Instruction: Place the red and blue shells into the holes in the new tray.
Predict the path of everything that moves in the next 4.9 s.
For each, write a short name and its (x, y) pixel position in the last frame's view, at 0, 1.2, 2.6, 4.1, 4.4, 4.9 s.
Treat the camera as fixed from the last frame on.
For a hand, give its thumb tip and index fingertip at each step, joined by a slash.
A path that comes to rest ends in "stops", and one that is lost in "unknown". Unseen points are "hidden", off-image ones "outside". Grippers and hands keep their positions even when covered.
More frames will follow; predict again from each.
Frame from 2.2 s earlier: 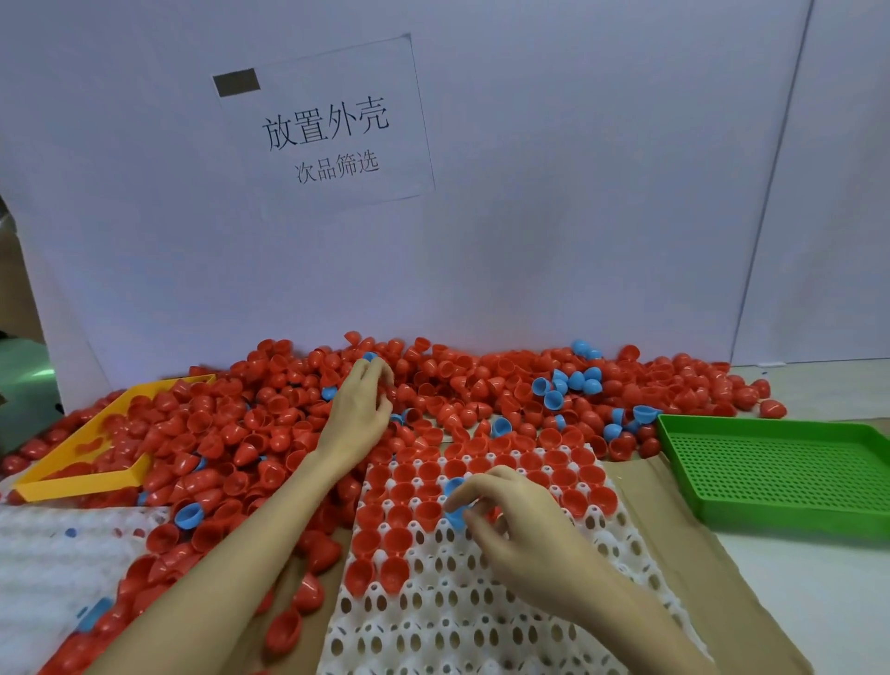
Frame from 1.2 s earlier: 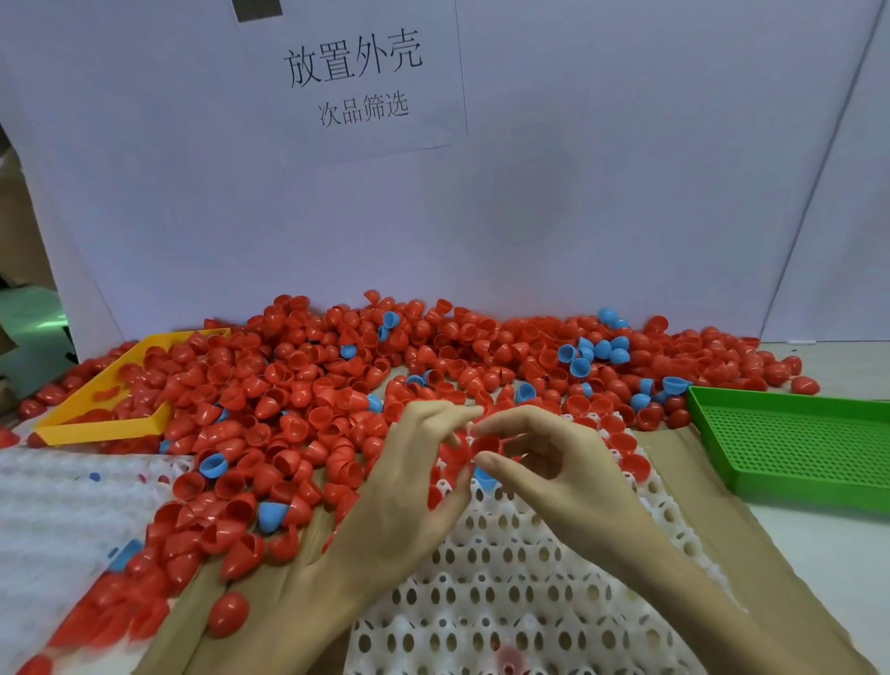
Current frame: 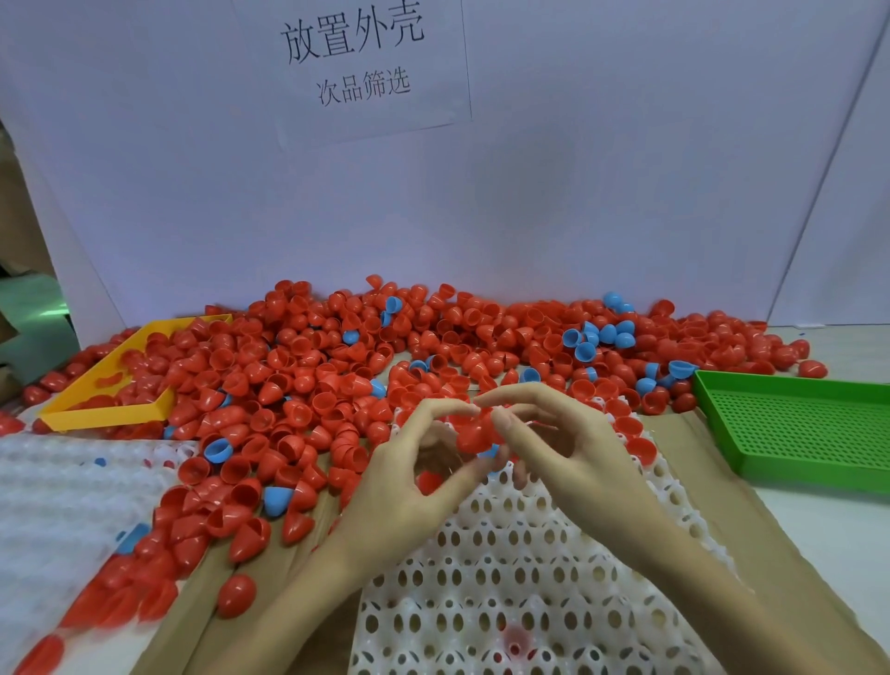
red hinged shell: (476, 431) (480, 467) (465, 499) stops
red hinged shell: hidden hidden hidden (480, 432) (478, 441) (480, 465)
left hand: (486, 455)/(483, 414) (475, 469)/(484, 454) (544, 363)/(557, 338) (480, 448)/(461, 410) (467, 443)/(474, 441) (482, 471)/(486, 450)
right hand: (499, 417)/(481, 406) (488, 469)/(481, 433) (523, 441)/(499, 440) (487, 448)/(484, 415) (480, 461)/(488, 434) (519, 444)/(485, 406)

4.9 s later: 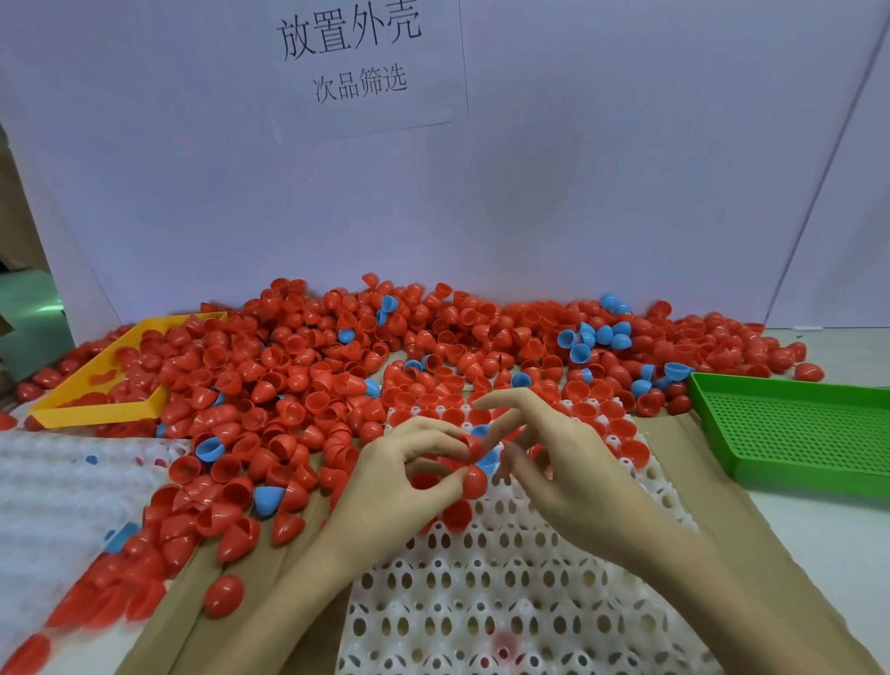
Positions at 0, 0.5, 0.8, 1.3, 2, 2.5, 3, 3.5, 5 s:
red hinged shell: (471, 466) (487, 504) stops
red hinged shell: hidden hidden hidden hidden (503, 364) (485, 430) (492, 426) (487, 453) (525, 498)
left hand: (473, 473)/(477, 452) (502, 513)/(503, 501) (489, 450)/(496, 455) (517, 359)/(550, 326) (498, 371)/(504, 360) (493, 443)/(488, 404) (500, 452)/(475, 411) (483, 452)/(496, 436) (483, 347)/(472, 329)
right hand: (510, 446)/(477, 408) (526, 431)/(501, 409) (527, 426)/(503, 419) (528, 432)/(500, 425) (542, 404)/(548, 349) (498, 425)/(497, 427) (516, 395)/(494, 430) (490, 467)/(492, 469) (545, 400)/(531, 434)

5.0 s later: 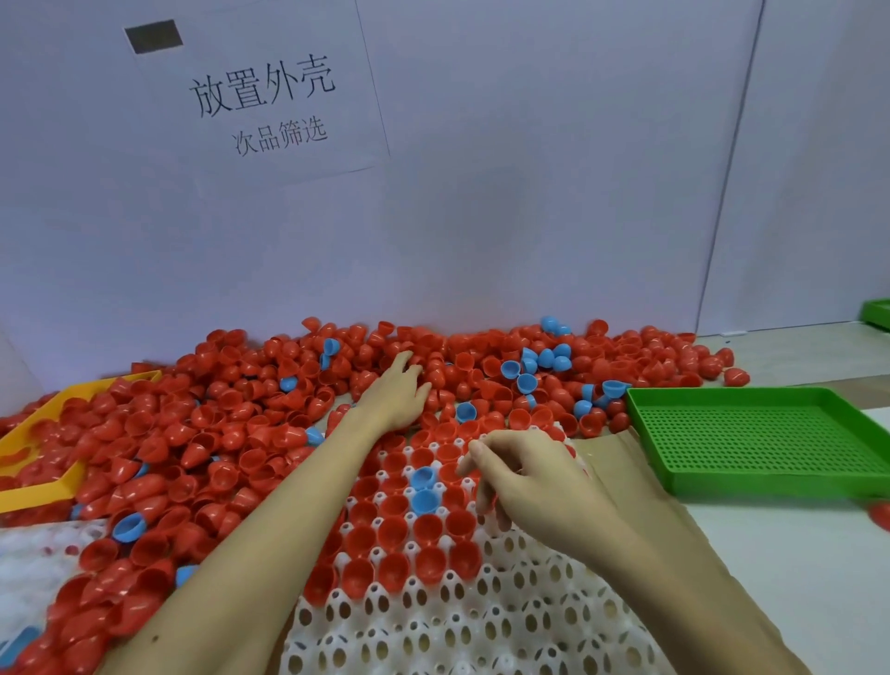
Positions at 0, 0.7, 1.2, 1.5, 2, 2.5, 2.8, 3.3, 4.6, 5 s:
red hinged shell: hidden (417, 459) (429, 498) (422, 504) (416, 483) (479, 519) (492, 530) (495, 537) stops
left hand: (428, 383)/(417, 364) (430, 483)/(410, 474) (410, 504)/(406, 465) (405, 520)/(421, 493) (395, 486)/(423, 472) (474, 520)/(482, 486) (504, 537)/(501, 513) (429, 386)/(426, 376) (402, 500)/(396, 469) (410, 511)/(417, 486)
right hand: (473, 438)/(462, 475) (438, 454)/(432, 415) (432, 454)/(398, 463) (422, 462)/(397, 472) (411, 498)/(412, 468) (503, 427)/(477, 427) (511, 423)/(486, 421) (507, 430)/(480, 430) (423, 501)/(417, 467) (439, 483)/(430, 474)

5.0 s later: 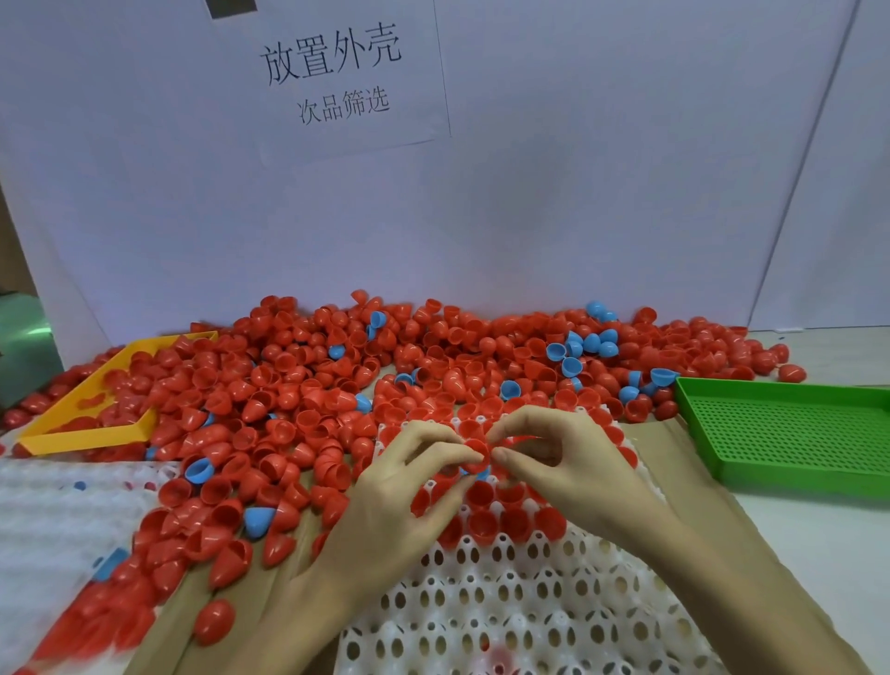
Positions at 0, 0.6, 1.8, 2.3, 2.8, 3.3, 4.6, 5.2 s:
red hinged shell: (484, 451) (571, 471) (576, 504) stops
blue hinged shell: hidden hidden hidden hidden (572, 351) (492, 450) (480, 461) (593, 478)
left hand: (470, 474)/(478, 452) (511, 548)/(535, 503) (520, 557)/(539, 499) (494, 553)/(503, 532) (489, 547)/(502, 525) (463, 481)/(460, 414) (459, 454)/(485, 467) (528, 562)/(535, 548)
right hand: (496, 452)/(488, 443) (570, 475)/(563, 470) (616, 369)/(593, 357) (590, 375)/(565, 364) (593, 362)/(588, 364) (523, 464)/(512, 460) (487, 492)/(497, 459) (601, 475)/(585, 472)

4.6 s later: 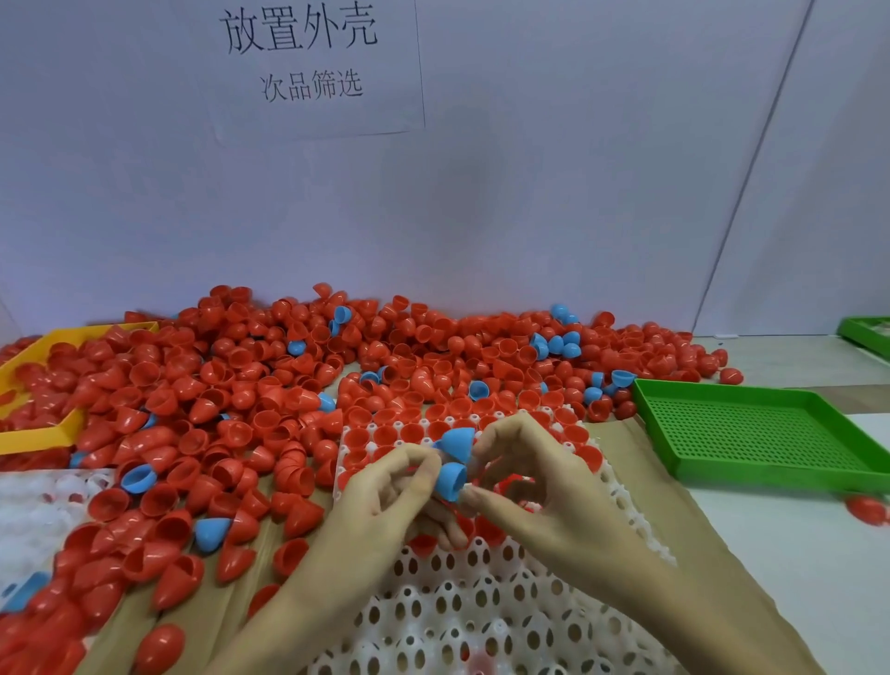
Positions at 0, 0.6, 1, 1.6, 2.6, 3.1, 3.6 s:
blue hinged shell: (453, 462) (561, 476) (581, 485) (582, 495) stops
left hand: (441, 457)/(466, 469) (513, 565)/(517, 550) (521, 582)/(532, 536) (478, 552)/(474, 552) (470, 540)/(465, 543) unknown
right hand: (468, 495)/(478, 461) (572, 473)/(559, 471) (586, 485)/(573, 476) (585, 489)/(578, 482) (582, 386)/(548, 352) unknown

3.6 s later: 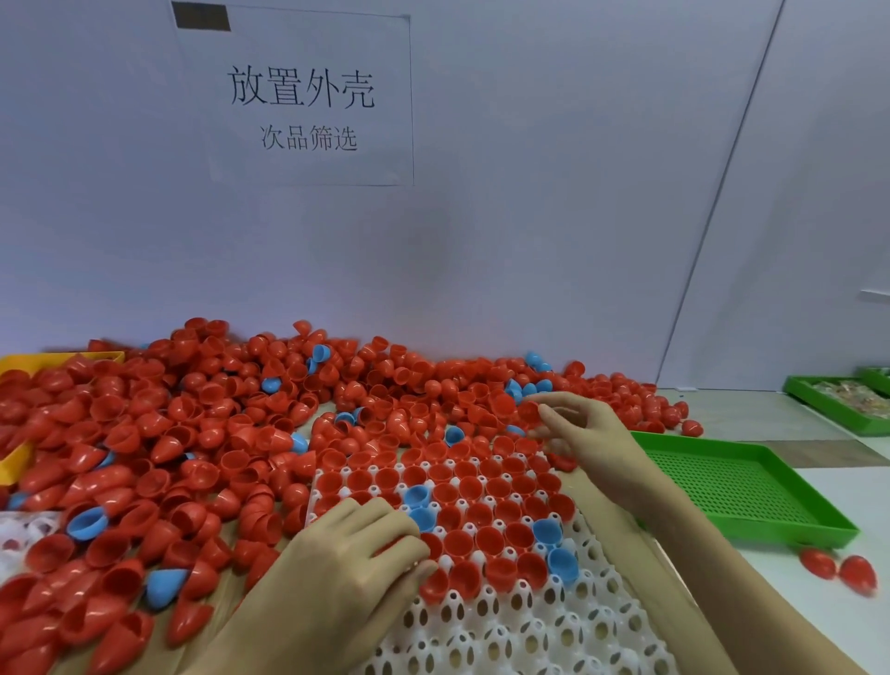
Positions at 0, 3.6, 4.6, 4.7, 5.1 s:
white perforated tray: (463, 594) (460, 572) stops

